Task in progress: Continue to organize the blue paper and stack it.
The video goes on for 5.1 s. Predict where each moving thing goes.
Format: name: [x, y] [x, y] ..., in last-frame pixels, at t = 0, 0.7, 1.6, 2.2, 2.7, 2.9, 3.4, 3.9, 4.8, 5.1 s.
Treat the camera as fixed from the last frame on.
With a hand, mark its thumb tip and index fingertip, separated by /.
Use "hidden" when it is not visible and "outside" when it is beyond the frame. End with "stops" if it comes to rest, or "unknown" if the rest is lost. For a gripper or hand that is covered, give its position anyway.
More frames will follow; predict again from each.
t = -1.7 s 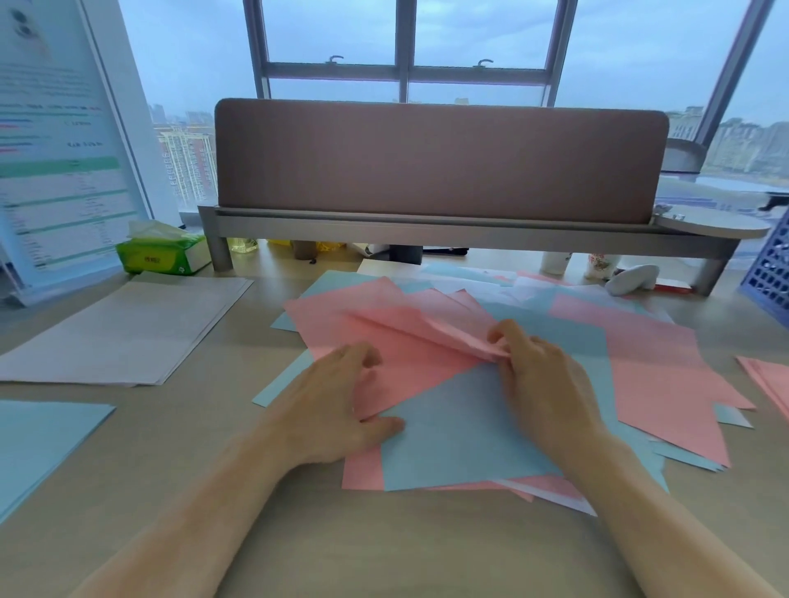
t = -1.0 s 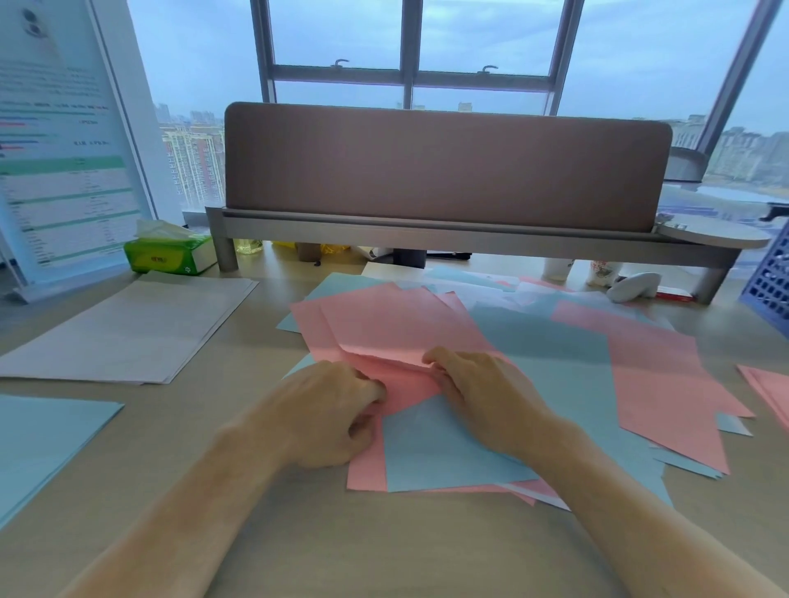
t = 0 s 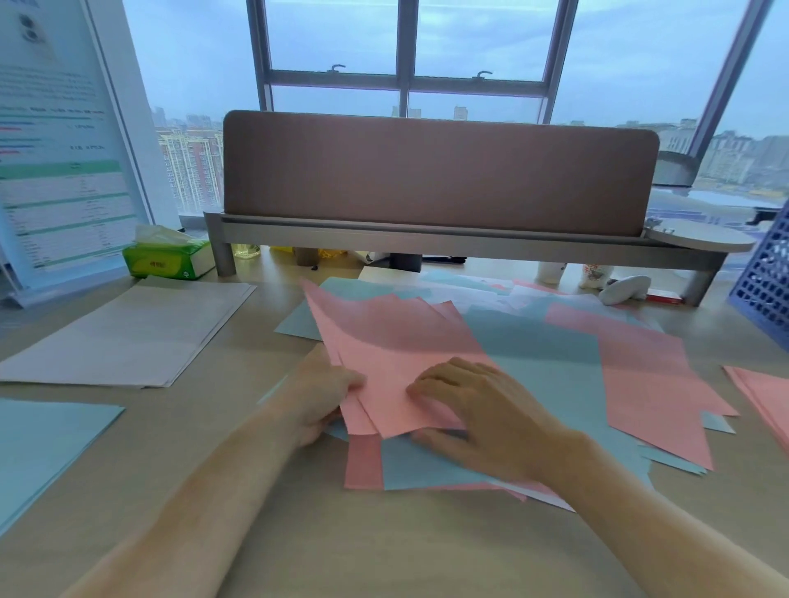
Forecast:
bunch of pink paper sheets: [394, 351] [475, 233] [517, 269] outside outside outside outside stops
bunch of blue paper sheets: [518, 358] [518, 358] [518, 358] [518, 358] [518, 358] [518, 358] [518, 358] [501, 398] [505, 382] [511, 375]
left hand: [363, 380]/[373, 363] [422, 290]/[407, 256] [446, 279]/[450, 279] [748, 383]/[725, 388] outside/[772, 430] outside/[767, 428] [557, 363]/[525, 339] [433, 379]/[390, 354] [459, 374]/[422, 308] [467, 360]/[458, 293]
right hand: [417, 429]/[414, 395] [543, 261]/[562, 238] [585, 305]/[589, 285] outside outside outside [670, 389]/[668, 366] [545, 378]/[568, 351] [510, 401]/[533, 345] [508, 393]/[534, 334]

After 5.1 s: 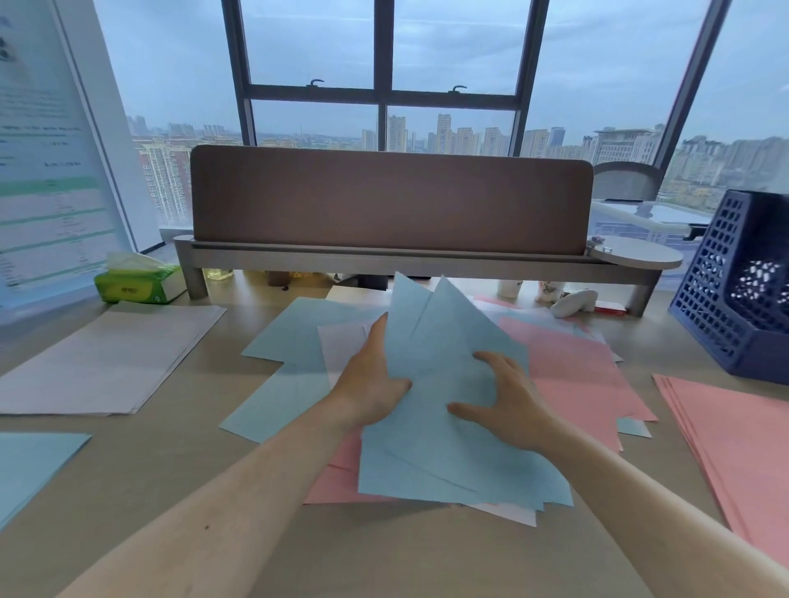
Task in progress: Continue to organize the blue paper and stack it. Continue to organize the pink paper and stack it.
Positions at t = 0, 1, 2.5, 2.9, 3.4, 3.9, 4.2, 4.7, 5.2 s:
bunch of blue paper sheets: [444, 395] [400, 290] outside outside [69, 446] stops
bunch of pink paper sheets: hidden [394, 438] [394, 438] [394, 438] [394, 438] [421, 409] [426, 405] [439, 383] [548, 371]
left hand: [410, 380]/[403, 318] [334, 333]/[336, 324] outside outside [289, 406]/[275, 368] [390, 400]/[362, 366] [389, 387]/[363, 379] [407, 341]/[408, 340] [494, 338]/[480, 328]
right hand: [450, 408]/[477, 352] [451, 332]/[451, 313] [10, 439]/[9, 436] outside/[14, 419] [365, 373]/[376, 359] [459, 402]/[469, 382] [459, 403]/[471, 382] [476, 390]/[486, 362] [573, 392]/[596, 371]

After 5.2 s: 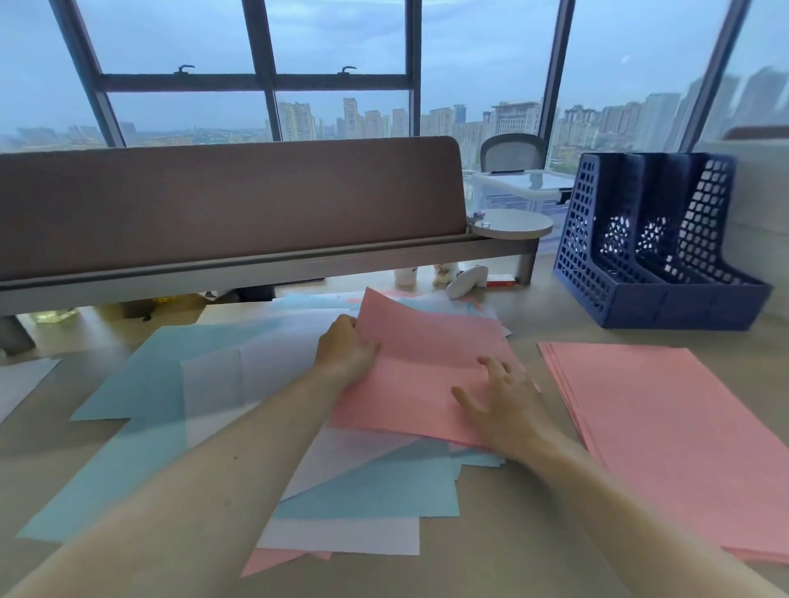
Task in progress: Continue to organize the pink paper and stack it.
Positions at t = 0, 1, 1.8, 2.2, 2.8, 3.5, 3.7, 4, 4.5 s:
bunch of pink paper sheets: [425, 370] [350, 321] [550, 347] [665, 425] [655, 439] [626, 394] stops
bunch of white paper sheets: [253, 382] [253, 382] [253, 382] [253, 382] [253, 382] [253, 382] [253, 382] [307, 408] [286, 401]
left hand: [376, 340]/[362, 331] [260, 331]/[271, 340] [480, 362]/[469, 397] [615, 430]/[595, 456] [627, 429]/[573, 401] [394, 400]/[362, 370] [287, 421]/[254, 393] [250, 417]/[202, 393] [237, 410]/[237, 398]
right hand: [457, 384]/[479, 355] [404, 351]/[410, 338] [631, 372]/[628, 368] [783, 448]/outside [771, 452]/[787, 463] [492, 396]/[497, 359] [407, 391]/[416, 360] [355, 395]/[380, 360] [328, 409]/[357, 367]

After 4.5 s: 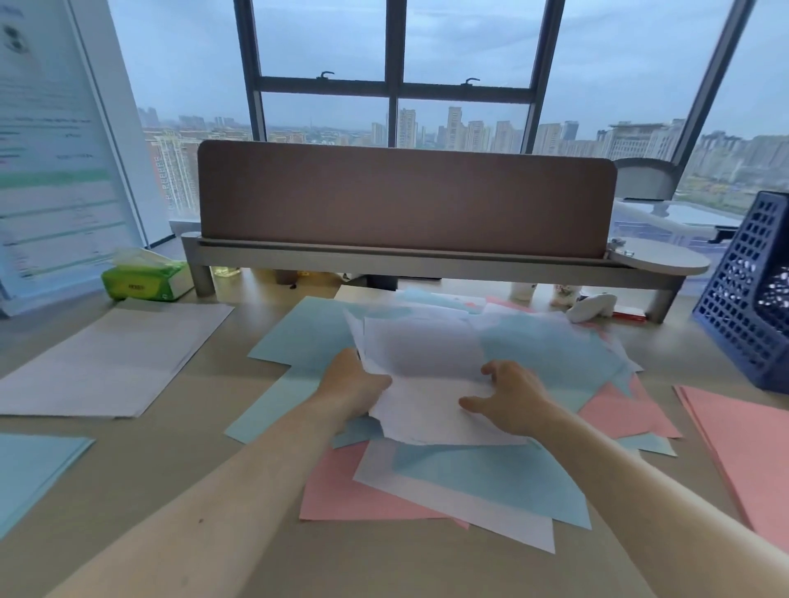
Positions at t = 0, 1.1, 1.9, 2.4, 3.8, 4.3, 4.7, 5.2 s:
bunch of white paper sheets: [425, 382] [342, 287] [89, 353] [113, 360] [119, 353] stops
bunch of blue paper sheets: hidden hidden hidden hidden [474, 401] [485, 390] [483, 394] [483, 401]
left hand: [388, 380]/[388, 369] [286, 352]/[294, 343] [19, 355]/[9, 348] [54, 352]/[32, 350] [460, 429]/[442, 384] [443, 410]/[416, 369] [448, 401]/[413, 375] [451, 390]/[433, 391]
right hand: [460, 399]/[485, 368] [395, 337]/[392, 323] [146, 355]/[149, 367] [121, 343]/[148, 353] [479, 419]/[510, 391] [500, 431]/[506, 397] [487, 446]/[504, 401] [493, 447]/[514, 412]

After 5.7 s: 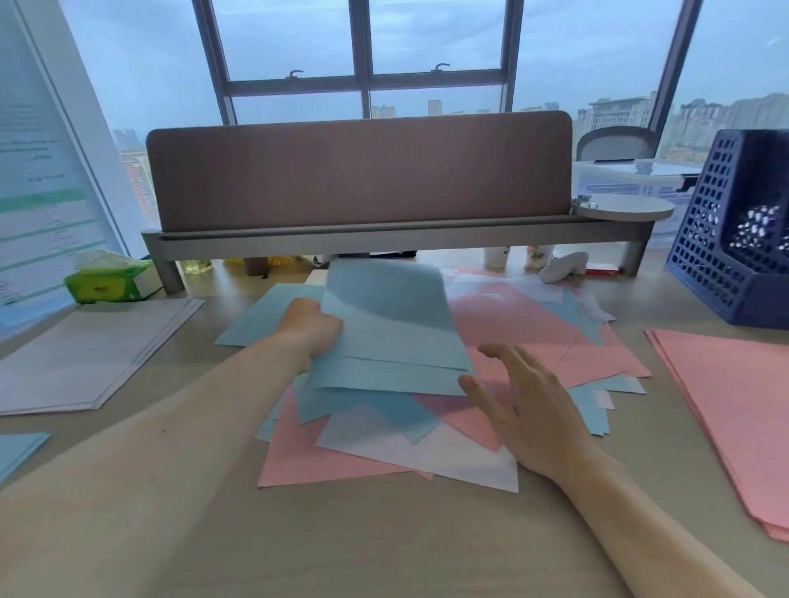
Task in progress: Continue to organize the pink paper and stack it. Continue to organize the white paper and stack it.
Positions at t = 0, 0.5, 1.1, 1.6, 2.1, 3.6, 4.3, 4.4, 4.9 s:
bunch of blue paper sheets: [392, 327] [358, 348] [357, 314] [354, 250] [323, 270] outside outside stops
left hand: [342, 326]/[337, 329] [320, 342]/[301, 345] [302, 319]/[310, 307] [288, 294]/[274, 271] [233, 300]/[242, 309] outside [128, 408]/[103, 384] [206, 397]/[188, 369] [375, 381]/[365, 330]
right hand: [464, 376]/[479, 350] [404, 347]/[429, 326] [407, 344]/[442, 327] [414, 285]/[413, 271] [384, 280]/[379, 278] outside [221, 365]/[223, 346] [293, 361]/[292, 340] [431, 378]/[444, 357]

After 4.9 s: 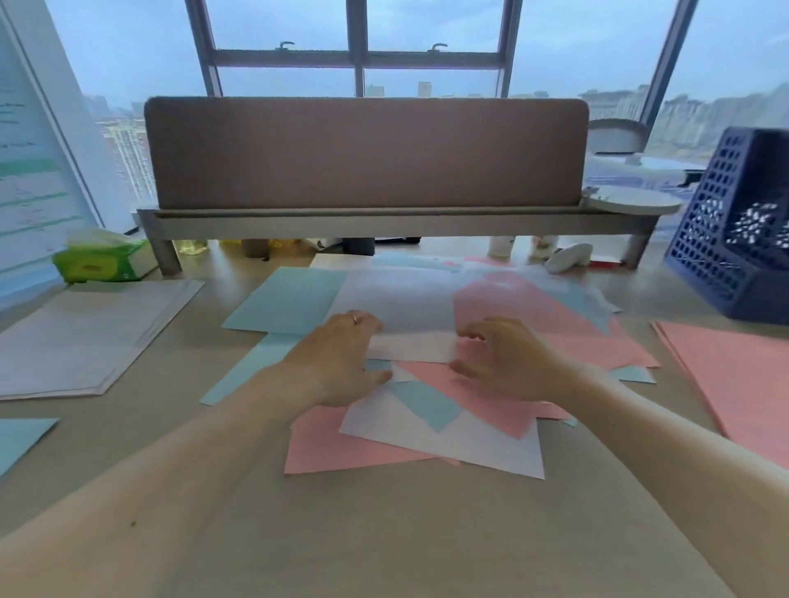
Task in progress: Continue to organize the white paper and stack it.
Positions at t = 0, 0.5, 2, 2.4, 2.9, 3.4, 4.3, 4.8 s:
white paper sheet: [401, 311] [393, 309] [90, 331] [111, 341] [87, 335] [87, 335] hidden hidden
pink paper sheet: [524, 327] [524, 327] [524, 327] [524, 327] [524, 327] [511, 328] [788, 376] outside
left hand: [395, 368]/[382, 317] [390, 360]/[365, 324] outside [8, 337]/outside [337, 340]/[332, 322] [427, 355]/[403, 345] [684, 374]/[686, 396] [766, 456]/[736, 468]
right hand: [451, 366]/[460, 345] [422, 316]/[431, 321] [107, 342]/[106, 329] [118, 339]/[143, 329] [377, 330]/[387, 323] [450, 362]/[457, 346] outside outside

